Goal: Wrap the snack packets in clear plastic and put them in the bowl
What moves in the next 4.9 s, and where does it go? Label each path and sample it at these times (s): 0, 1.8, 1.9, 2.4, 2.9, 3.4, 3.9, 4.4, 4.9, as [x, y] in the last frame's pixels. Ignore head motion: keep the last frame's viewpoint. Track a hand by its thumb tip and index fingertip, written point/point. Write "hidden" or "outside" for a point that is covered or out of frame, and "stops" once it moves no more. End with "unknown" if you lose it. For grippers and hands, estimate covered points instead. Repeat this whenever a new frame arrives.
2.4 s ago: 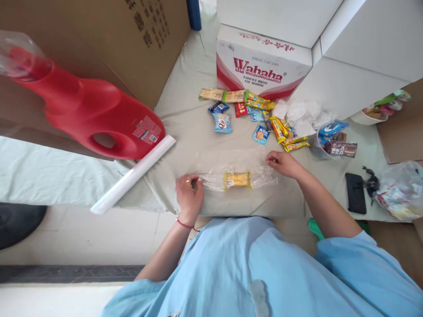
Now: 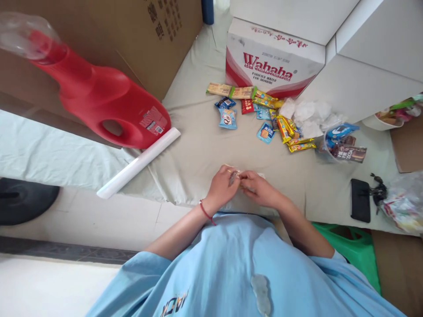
yellow cake packet: [238, 176] hidden [346, 137] [358, 135] [374, 134] [381, 118] stops
clear plastic sheet: [237, 175] hidden [347, 136] [358, 135] [374, 134] [381, 118] stops
clear bowl of snacks: [340, 146] [340, 146] [340, 146] [338, 144] [354, 143] [360, 130] [366, 128] stops
pile of crumpled plastic sheets: [309, 116] [309, 116] [309, 116] [309, 116] [309, 116] [309, 116] [301, 114] [311, 116] [325, 119]
left hand: [236, 178]/[240, 174] [215, 184]/[217, 183] stops

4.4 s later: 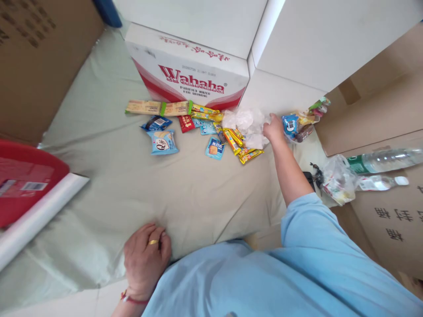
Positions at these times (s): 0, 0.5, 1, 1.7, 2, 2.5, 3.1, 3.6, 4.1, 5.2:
pile of crumpled plastic sheets: [254, 125] [265, 127] [261, 133] stops
clear plastic sheet: hidden hidden hidden [214, 200] [210, 208] [221, 217] [226, 205] [217, 205] [215, 207] [220, 202]
left hand: [163, 233]/[165, 230] [163, 233]/[165, 229] [160, 231]/[164, 226] [211, 207]/[207, 211] [210, 209]/[204, 218] [199, 221]/[191, 221] [225, 212]/[223, 214] [198, 217]/[190, 218] [196, 231]/[196, 203] [195, 192]/[192, 199]

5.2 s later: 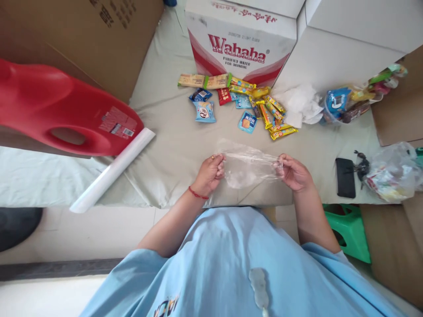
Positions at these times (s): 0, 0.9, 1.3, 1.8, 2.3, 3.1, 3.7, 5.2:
clear plastic sheet: [248, 166] [228, 161] [229, 153] [225, 166] [234, 165] stops
yellow cake packet: [260, 92] [260, 92] [260, 92] [260, 92] [260, 92] [260, 92] [258, 87] [236, 162]
left hand: [228, 153]/[224, 160] [214, 161]/[207, 156] [197, 156]/[191, 149] [201, 156]/[195, 149] [200, 153]/[194, 146] [214, 173]/[217, 157] [218, 176]/[217, 157] [199, 185]/[210, 180]
right hand: [283, 161]/[282, 160] [242, 163]/[236, 155] [268, 171]/[262, 172] [224, 167]/[236, 145] [222, 193]/[215, 192] [238, 176]/[231, 174] [262, 93]/[257, 85] [255, 190]/[250, 189]

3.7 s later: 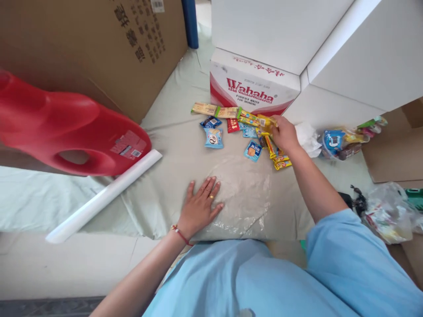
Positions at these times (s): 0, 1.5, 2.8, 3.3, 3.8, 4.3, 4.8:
clear plastic sheet: [239, 195] [239, 195] [245, 185] [232, 187] [230, 190] [246, 191] [247, 189]
yellow cake packet: [266, 122] [241, 190] [245, 189] [232, 187] [236, 189] [245, 191] [242, 187]
left hand: [222, 203]/[223, 183] [202, 213]/[213, 207] [238, 189]/[242, 186] [216, 184]/[217, 169] [197, 186]/[203, 186] [230, 190]/[230, 189] [242, 202]/[248, 190]
right hand: [270, 128]/[266, 121] [260, 222]/[254, 220] [244, 167]/[242, 167] [235, 196]/[227, 192] [242, 202]/[230, 194] [244, 205]/[234, 199] [262, 195]/[263, 191]

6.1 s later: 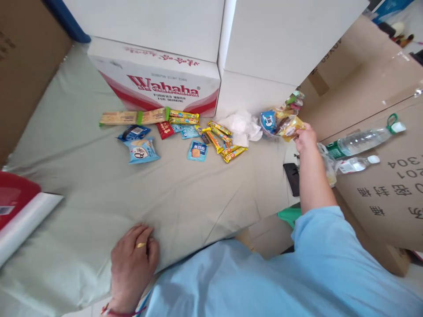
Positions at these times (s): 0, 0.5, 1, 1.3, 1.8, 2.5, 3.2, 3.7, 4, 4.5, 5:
clear plastic sheet: [291, 128] [279, 120] [276, 118] [279, 119] [280, 122] stops
yellow cake packet: [291, 128] [279, 120] [276, 118] [279, 119] [280, 122] stops
clear plastic sheet: hidden hidden hidden hidden [238, 141] [179, 236] [159, 241] [156, 240] [166, 219] [156, 227] [166, 227]
left hand: [152, 238]/[155, 229] [152, 238]/[155, 229] [153, 238]/[155, 229] [153, 240]/[157, 230] [146, 244]/[152, 235] [185, 215]/[194, 207] [160, 211]/[157, 217] [121, 220]/[118, 225] [80, 231]/[80, 240] [163, 221]/[160, 229] [112, 277]/[92, 277]
right hand: [292, 128]/[295, 122] [282, 120]/[285, 112] [281, 118]/[280, 112] [281, 121]/[283, 113] [244, 143]/[247, 145] [219, 205]/[221, 204] [204, 226]/[200, 213] [212, 193]/[218, 192] [209, 197]/[216, 196] [212, 202]/[217, 204] [202, 193]/[205, 181]

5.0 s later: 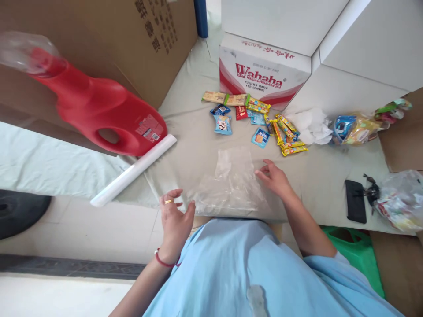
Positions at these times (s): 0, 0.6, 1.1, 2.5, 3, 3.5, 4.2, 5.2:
clear plastic sheet: [233, 183] [236, 181] [238, 180] [239, 181] [239, 181] [239, 181] [242, 161] [244, 170]
light blue Q snack packet: [223, 125] [223, 125] [223, 125] [238, 177] [239, 170] [242, 172] [243, 171] [239, 172]
left hand: [195, 199]/[185, 193] [207, 167]/[206, 171] [227, 173]/[232, 163] [224, 175]/[224, 161] [220, 174]/[220, 160] [212, 189]/[215, 189] [226, 175]/[233, 167] [212, 165]/[212, 148]
right hand: [257, 172]/[261, 163] [268, 165]/[269, 161] [256, 184]/[253, 173] [240, 181]/[237, 164] [238, 177]/[242, 162] [266, 200]/[259, 198] [245, 151]/[242, 137] [244, 177]/[239, 179]

